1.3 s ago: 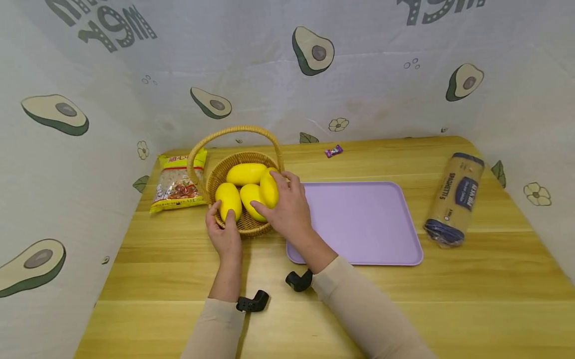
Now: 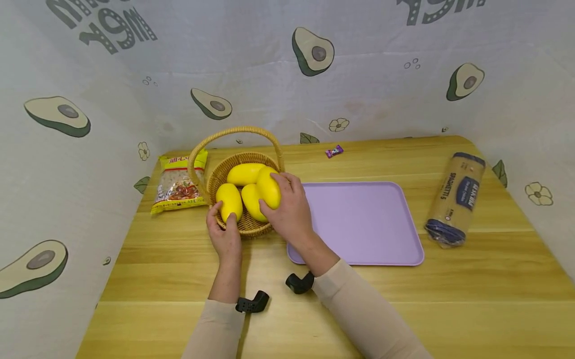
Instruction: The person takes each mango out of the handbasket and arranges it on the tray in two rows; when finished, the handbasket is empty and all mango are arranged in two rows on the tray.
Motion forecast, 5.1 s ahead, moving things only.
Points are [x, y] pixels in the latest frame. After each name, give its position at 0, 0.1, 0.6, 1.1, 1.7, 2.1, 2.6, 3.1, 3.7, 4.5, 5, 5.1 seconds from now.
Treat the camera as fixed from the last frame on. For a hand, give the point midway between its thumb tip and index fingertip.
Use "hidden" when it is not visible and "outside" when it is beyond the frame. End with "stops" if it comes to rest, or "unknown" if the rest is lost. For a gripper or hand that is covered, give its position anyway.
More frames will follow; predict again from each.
yellow mango: [269, 187] [269, 187] [284, 183] [309, 179] [322, 186] [330, 175] [309, 185] [301, 190] stops
right hand: [276, 188] [276, 188] [293, 184] [317, 179] [339, 175] [340, 160] [318, 171] [311, 176] [310, 179] stops

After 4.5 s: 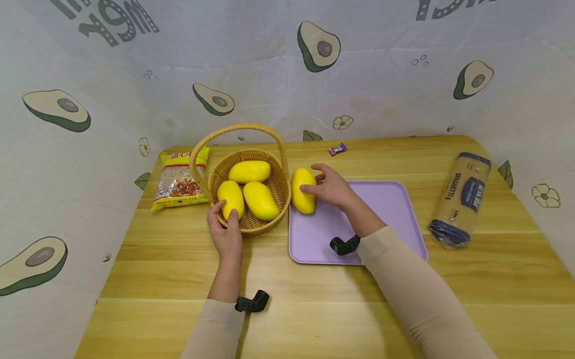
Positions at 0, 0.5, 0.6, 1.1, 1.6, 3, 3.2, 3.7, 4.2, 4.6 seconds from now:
yellow mango: [261, 200] [261, 200] [261, 200] [261, 200] [261, 200] [257, 203] [257, 203] [256, 199] [256, 197] [272, 206]
right hand: [317, 177] [315, 180] [315, 180] [320, 174] [273, 207] [255, 201] [256, 201] [255, 193] [257, 190] [272, 205]

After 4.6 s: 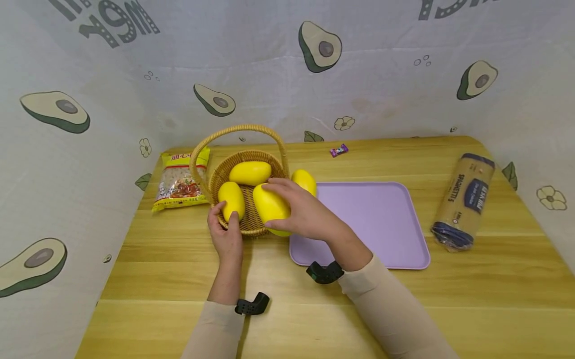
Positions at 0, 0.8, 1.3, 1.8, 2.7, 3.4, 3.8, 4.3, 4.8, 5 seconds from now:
yellow mango: [272, 207] [335, 195] [367, 188] [370, 192] [371, 194] [372, 194] stops
right hand: [273, 207] [341, 188] [375, 178] [379, 182] [379, 184] [381, 183] stops

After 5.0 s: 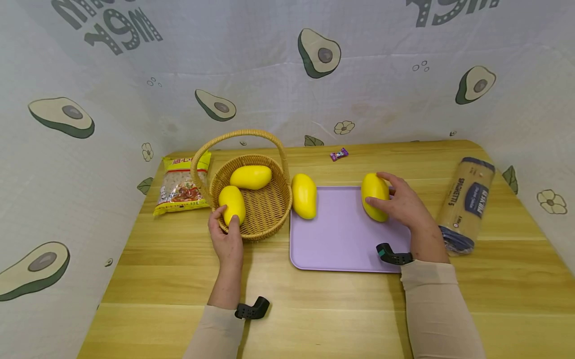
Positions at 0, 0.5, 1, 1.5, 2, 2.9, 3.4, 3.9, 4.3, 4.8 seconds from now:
yellow mango: [232, 204] [232, 204] [232, 204] [232, 204] [231, 204] [231, 204] [231, 204] [234, 194] [244, 183] [255, 206]
right hand: [385, 186] [370, 182] [292, 213] [249, 206] [235, 198] [233, 197] [234, 198] [238, 187] [249, 176] [254, 200]

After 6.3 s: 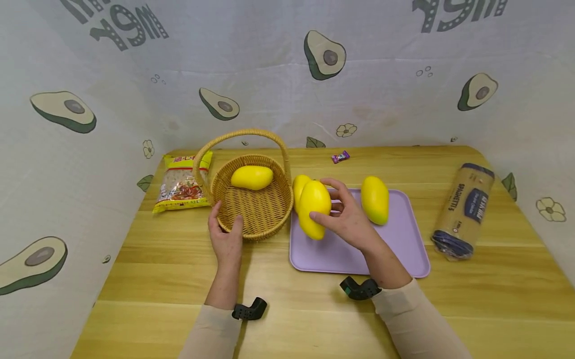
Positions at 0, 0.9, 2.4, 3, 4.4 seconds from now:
yellow mango: [314, 209] [307, 238] [306, 240] [300, 249] [300, 249]
right hand: [327, 198] [318, 228] [317, 231] [321, 226] [255, 175]

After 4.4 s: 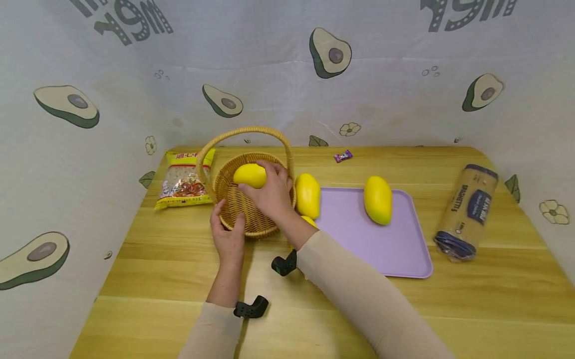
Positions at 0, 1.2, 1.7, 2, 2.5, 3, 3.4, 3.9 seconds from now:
yellow mango: [252, 176] [251, 173] [251, 175] [248, 175] [243, 178] [252, 187] [271, 206] [318, 212]
right hand: [258, 173] [262, 171] [264, 171] [258, 172] [251, 174] [258, 175] [273, 192] [327, 194]

